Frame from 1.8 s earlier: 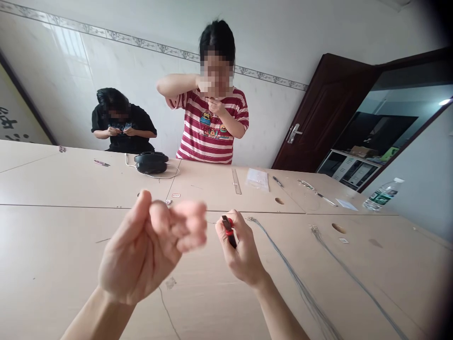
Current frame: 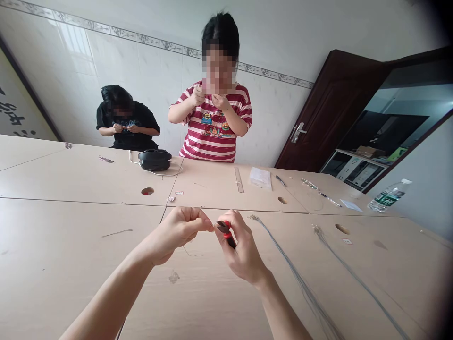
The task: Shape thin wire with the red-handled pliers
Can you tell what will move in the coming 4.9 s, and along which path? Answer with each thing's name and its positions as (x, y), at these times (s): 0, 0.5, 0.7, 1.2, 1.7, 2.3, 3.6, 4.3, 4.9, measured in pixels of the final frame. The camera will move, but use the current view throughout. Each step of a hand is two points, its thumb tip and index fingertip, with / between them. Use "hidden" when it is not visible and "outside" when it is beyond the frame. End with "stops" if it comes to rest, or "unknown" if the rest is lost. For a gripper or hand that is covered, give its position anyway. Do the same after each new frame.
red-handled pliers: (226, 234) (228, 229) (227, 219) (220, 222) (221, 222) (221, 222) (222, 221) (224, 220) (226, 220)
thin wire: (205, 227) (205, 222) (201, 214) (202, 214) (208, 216) (210, 215) (209, 213) stops
left hand: (211, 223)/(205, 232) (208, 217)/(204, 227) (203, 211)/(199, 220) (204, 211)/(199, 219) (214, 215)/(212, 225) (213, 215)/(214, 224) (208, 223)/(211, 229) (208, 223)/(212, 228) (207, 219)/(215, 223)
right hand: (221, 232)/(219, 234) (221, 228)/(219, 226) (227, 230)/(222, 219) (225, 235)/(217, 221) (225, 232)/(219, 224) (225, 232)/(222, 233) (227, 231)/(222, 229) (228, 229)/(223, 227) (230, 227)/(224, 225)

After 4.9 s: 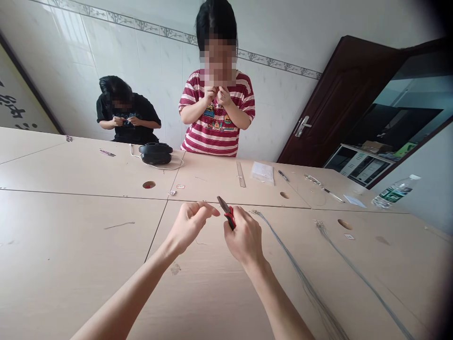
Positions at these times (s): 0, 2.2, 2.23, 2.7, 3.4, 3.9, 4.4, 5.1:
thin wire: (211, 205) (184, 205) (183, 206) (188, 317) (198, 224) (204, 228) stops
right hand: (232, 221)/(226, 219) (225, 212)/(226, 218) (225, 213)/(225, 218) (223, 214)/(226, 222) (219, 217)/(221, 223) (218, 220)/(219, 223) stops

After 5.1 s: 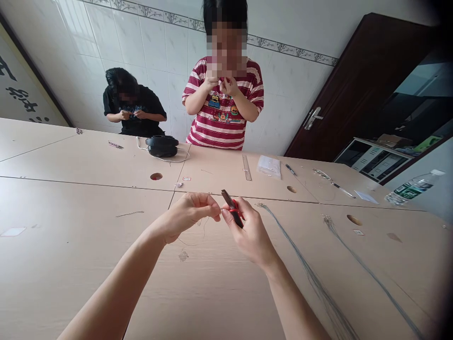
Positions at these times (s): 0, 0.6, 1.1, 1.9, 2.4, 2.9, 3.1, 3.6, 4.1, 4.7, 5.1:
red-handled pliers: (232, 209) (233, 208) (233, 208) (240, 204) (251, 198) (243, 204) (241, 209) (250, 204) (243, 209) (246, 212) (260, 206)
thin wire: (211, 217) (210, 216) (210, 217) (213, 200) (168, 215) (177, 237) (213, 227) (222, 215) (192, 204) (193, 204) (227, 215)
left hand: (220, 208)/(218, 216) (219, 208)/(218, 215) (222, 210)/(220, 214) (198, 182)/(201, 182) unknown
right hand: (225, 211)/(224, 212) (224, 210)/(225, 215) (224, 211)/(225, 214) (233, 205)/(234, 211) (244, 199)/(245, 205) (234, 204)/(236, 212) (231, 208)/(233, 214) (239, 203)/(242, 211) (232, 207)/(235, 217) (234, 210)/(238, 221) (244, 203)/(247, 213)

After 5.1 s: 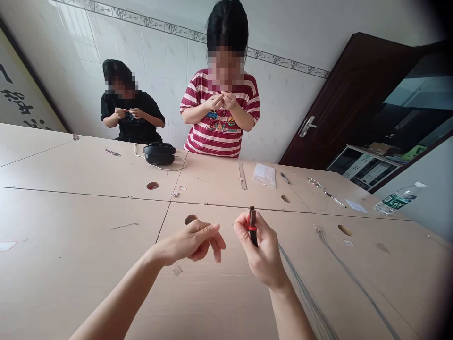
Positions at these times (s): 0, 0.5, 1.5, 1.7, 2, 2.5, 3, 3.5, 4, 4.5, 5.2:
red-handled pliers: (253, 228) (254, 222) (241, 231) (240, 229) (240, 229) (240, 229) (240, 229) (240, 229) (235, 223) (225, 223) (225, 224)
thin wire: (221, 234) (226, 236) (201, 222) (200, 219) (205, 224) (215, 227) (215, 226) (214, 226) (201, 231) (201, 221) (210, 216)
left hand: (222, 224)/(224, 253) (223, 229)/(212, 280) (166, 191)/(187, 180) (168, 188)/(187, 179) (196, 197)/(215, 199) (215, 224)/(216, 233) (219, 224)/(215, 230) (217, 223)/(213, 231) (212, 215)/(203, 223) (210, 209)/(199, 218) (215, 214)/(211, 224)
right hand: (238, 224)/(240, 234) (242, 218)/(244, 227) (225, 229)/(229, 239) (226, 227)/(229, 236) (225, 226)/(229, 235) (225, 225)/(228, 234) (224, 226)/(227, 234) (223, 226)/(227, 236) (228, 225)/(227, 223) (230, 229)/(223, 221) (227, 228)/(222, 224)

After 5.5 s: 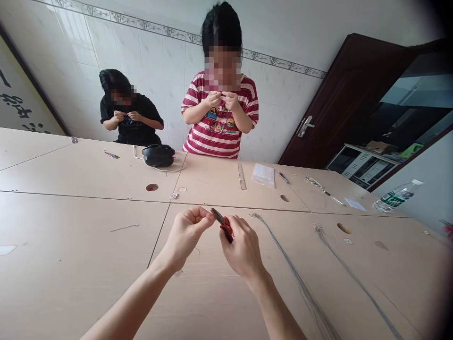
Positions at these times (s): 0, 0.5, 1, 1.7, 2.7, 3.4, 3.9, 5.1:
red-handled pliers: (224, 225) (225, 224) (226, 224) (228, 223) (231, 221) (231, 220) (223, 210) (231, 216)
thin wire: (210, 217) (211, 216) (214, 217) (216, 218) (218, 224) (218, 221) (212, 210) (212, 209)
left hand: (215, 215)/(210, 225) (217, 214)/(213, 224) (215, 217)/(216, 225) (213, 220)/(217, 227) (220, 225)/(223, 239) (220, 223)/(201, 235) (213, 214)/(194, 226) (210, 214)/(208, 222)

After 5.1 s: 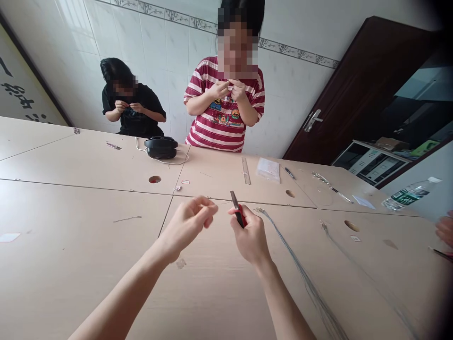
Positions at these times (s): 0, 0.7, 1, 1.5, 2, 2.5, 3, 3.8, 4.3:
red-handled pliers: (237, 210) (228, 217) (230, 216) (238, 216) (239, 216) (238, 215) (233, 218) (231, 222) (230, 222)
thin wire: (217, 201) (213, 202) (215, 203) (221, 204) (210, 208) (192, 207) (158, 227) (214, 220) (214, 219)
left hand: (216, 206)/(214, 215) (221, 207)/(220, 215) (221, 206)/(221, 214) (225, 209)/(225, 217) (202, 194)/(203, 205) (132, 164)/(127, 158) (125, 163)/(145, 169) (218, 219)/(220, 223) (216, 217)/(216, 226)
right hand: (233, 217)/(230, 217) (227, 227)/(221, 224) (221, 222)/(220, 218) (225, 216)/(227, 222) (228, 216)/(230, 224) (230, 215)/(233, 222) (227, 218)/(228, 222) (224, 222)/(225, 227) (224, 223)/(224, 228)

